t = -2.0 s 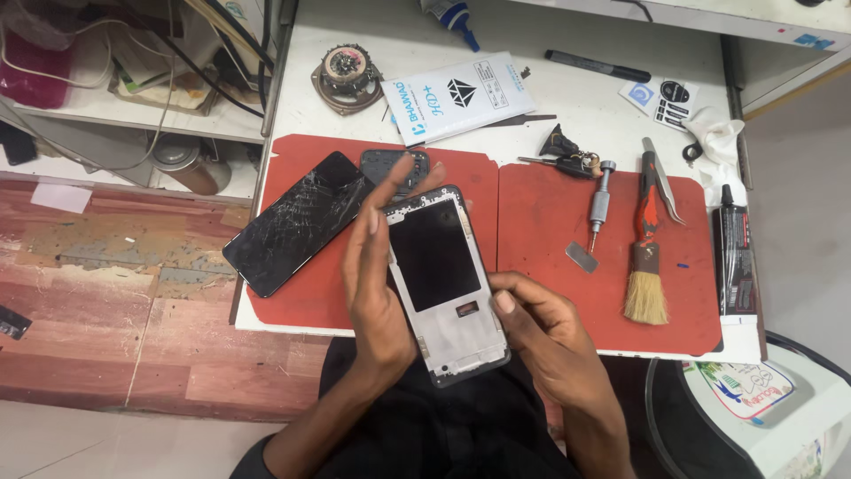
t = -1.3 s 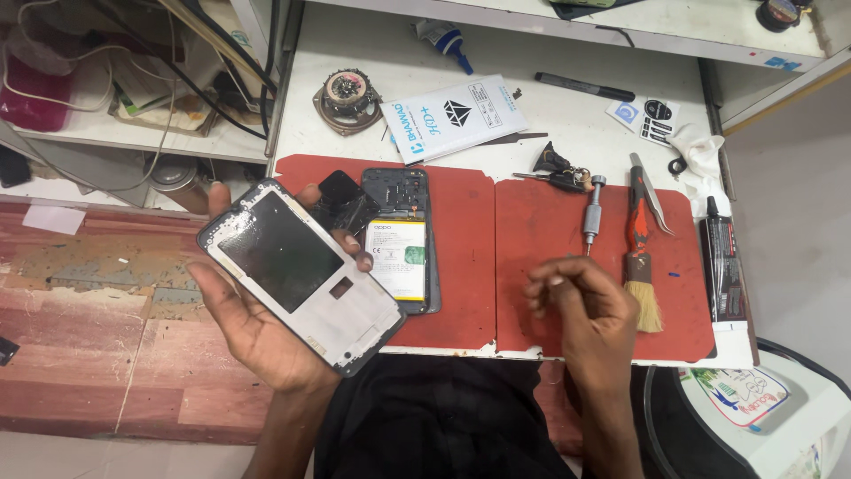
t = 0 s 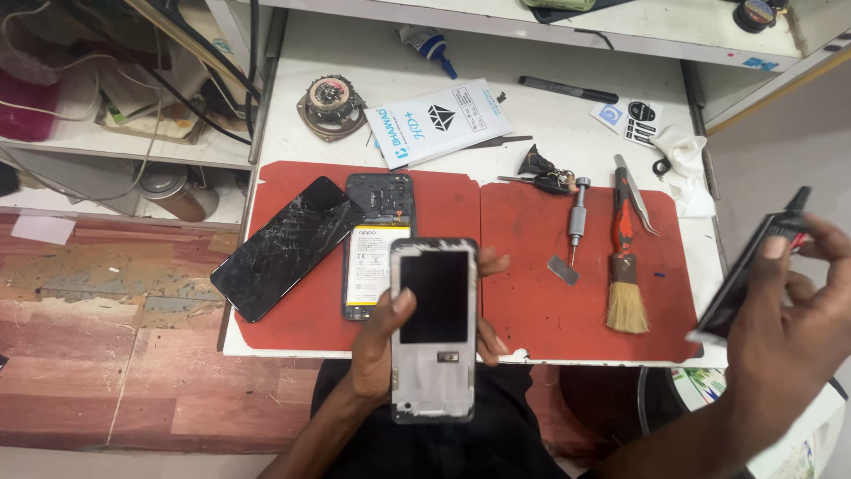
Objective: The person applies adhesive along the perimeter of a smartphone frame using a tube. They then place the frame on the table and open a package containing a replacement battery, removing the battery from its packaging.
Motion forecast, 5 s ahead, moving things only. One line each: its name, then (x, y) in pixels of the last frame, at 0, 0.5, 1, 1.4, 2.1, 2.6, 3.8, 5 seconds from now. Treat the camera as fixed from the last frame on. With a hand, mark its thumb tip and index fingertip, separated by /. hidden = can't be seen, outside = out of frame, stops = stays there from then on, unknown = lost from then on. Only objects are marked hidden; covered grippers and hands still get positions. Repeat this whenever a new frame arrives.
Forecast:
smartphone frame: (433, 330) (479, 386) (457, 379) (438, 384) (449, 343) (434, 316) (438, 327) (447, 305)
black and red adhesive tube: (747, 279) (559, 295) (544, 327) (534, 337) (526, 256) (624, 257) (624, 270) (544, 293)
small black tube cap: (799, 200) (596, 253) (590, 258) (570, 268) (541, 249) (518, 233) stops
left hand: (403, 290)/(481, 256) (485, 385)/(531, 373) (478, 359)/(533, 344) (441, 374)/(512, 354) (432, 280)/(513, 286) (384, 245)/(451, 198) (377, 233)/(476, 198) (392, 250)/(457, 208)
right hand: (761, 248)/(797, 231) (599, 263)/(563, 261) (603, 259)/(592, 230) (569, 242)/(582, 220) (525, 283)/(520, 252) (621, 280)/(620, 254) (674, 300)/(618, 280) (627, 321)/(522, 238)

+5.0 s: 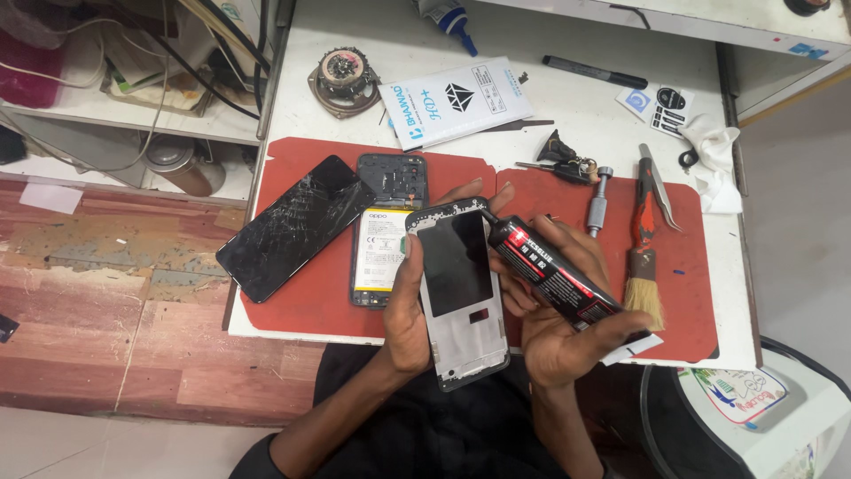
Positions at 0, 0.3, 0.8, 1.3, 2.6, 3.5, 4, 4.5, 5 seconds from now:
black and red adhesive tube: (565, 285) (555, 284) (560, 270) (537, 298) stops
right hand: (654, 318)/(541, 224) (616, 304)/(537, 232) (629, 276)/(542, 228) (569, 319)/(527, 245) (555, 324)/(521, 253) (555, 324)/(520, 253) (554, 324)/(522, 252) (560, 325)/(526, 254) (562, 323)/(530, 252)

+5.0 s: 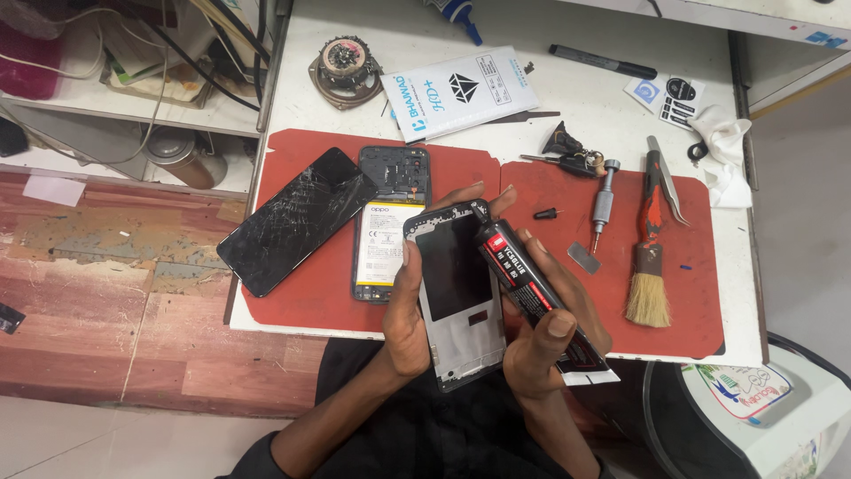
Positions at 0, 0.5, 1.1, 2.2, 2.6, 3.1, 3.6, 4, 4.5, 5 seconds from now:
black and red adhesive tube: (540, 297) (540, 297) (540, 297) (545, 295) (546, 295) (550, 296) (552, 300) (548, 300) (542, 296) (561, 310)
left hand: (398, 238)/(476, 191) (400, 239)/(478, 189) (398, 238)/(478, 188) (397, 239)/(476, 188) (399, 238)/(476, 186) (400, 242)/(475, 189) (399, 240)/(475, 194) (397, 239)/(473, 188) (435, 274)/(427, 227) (397, 233)/(473, 174)
right hand: (567, 322)/(534, 246) (568, 323)/(535, 247) (565, 322)/(534, 246) (573, 318)/(541, 243) (576, 319)/(542, 241) (578, 318)/(548, 242) (579, 320)/(550, 248) (569, 317)/(546, 248) (564, 311)/(544, 242) (591, 331)/(560, 256)

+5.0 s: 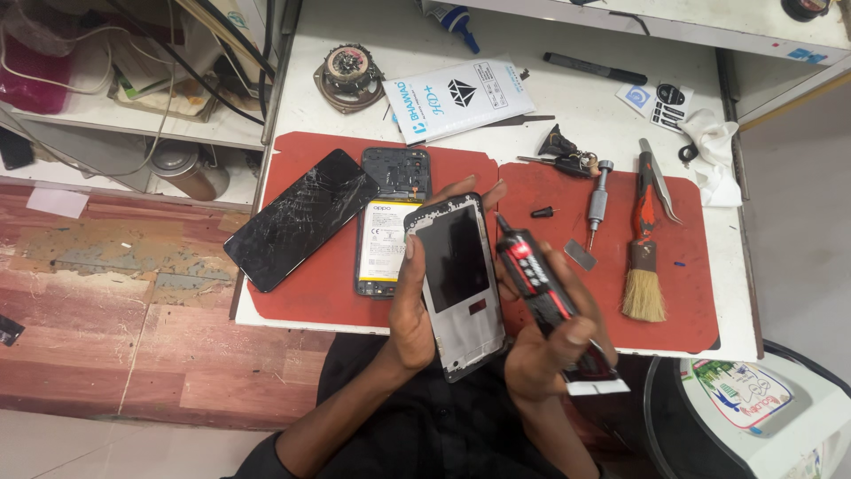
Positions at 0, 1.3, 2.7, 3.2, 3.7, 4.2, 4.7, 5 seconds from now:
smartphone frame: (456, 287) (509, 246) stops
black and red adhesive tube: (556, 306) (566, 293) (525, 298) (528, 299) stops
left hand: (400, 230)/(471, 176) (511, 295)/(478, 188) (502, 288)/(477, 197) stops
right hand: (584, 324)/(554, 256) (614, 316)/(563, 246) (553, 314)/(516, 249) (557, 313)/(517, 248) stops

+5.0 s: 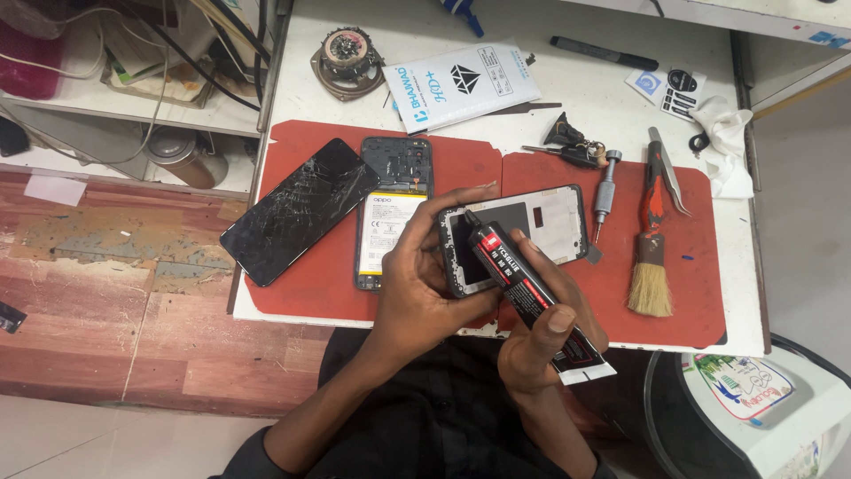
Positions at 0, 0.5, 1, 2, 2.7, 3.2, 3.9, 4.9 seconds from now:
black and red adhesive tube: (537, 297) (534, 296) (533, 296) (546, 293) (550, 292) (550, 292) (557, 288) (561, 285)
right hand: (569, 313)/(526, 246) (567, 311)/(526, 243) (565, 310)/(524, 245) (575, 304)/(534, 243) (581, 301)/(542, 242) (582, 301)/(543, 242) (589, 298)/(550, 239) (594, 296)/(556, 238)

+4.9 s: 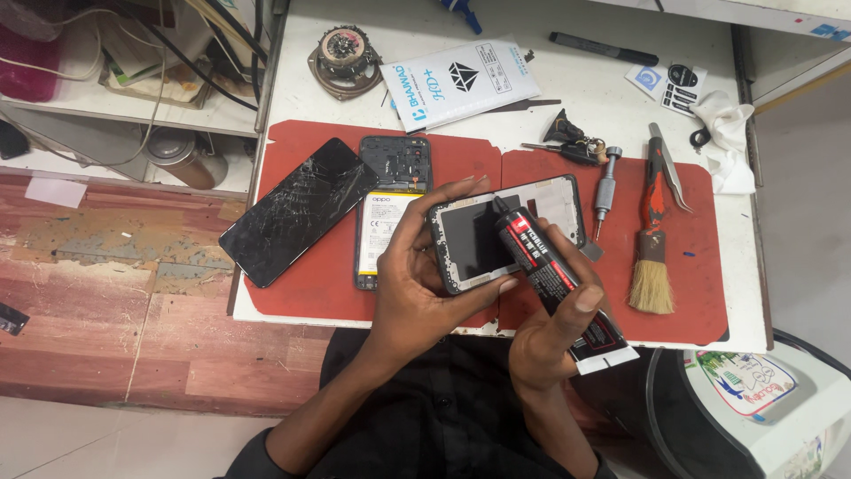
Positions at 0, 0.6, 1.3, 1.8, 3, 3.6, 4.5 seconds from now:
smartphone frame: (507, 233) (506, 233) (505, 233) (507, 237) (473, 249) (470, 240) (467, 239)
black and red adhesive tube: (560, 285) (566, 282) (569, 281) (655, 282) (608, 270) (576, 282) (550, 283)
left hand: (510, 284)/(472, 182) (510, 286)/(469, 181) (509, 284)/(468, 181) (506, 293)/(462, 186) (516, 295)/(484, 202) (508, 288)/(475, 186) (504, 284)/(470, 191)
right hand: (593, 295)/(555, 237) (601, 293)/(561, 233) (600, 293)/(562, 233) (707, 315)/(668, 238) (673, 294)/(616, 244) (626, 312)/(572, 243) (567, 306)/(543, 233)

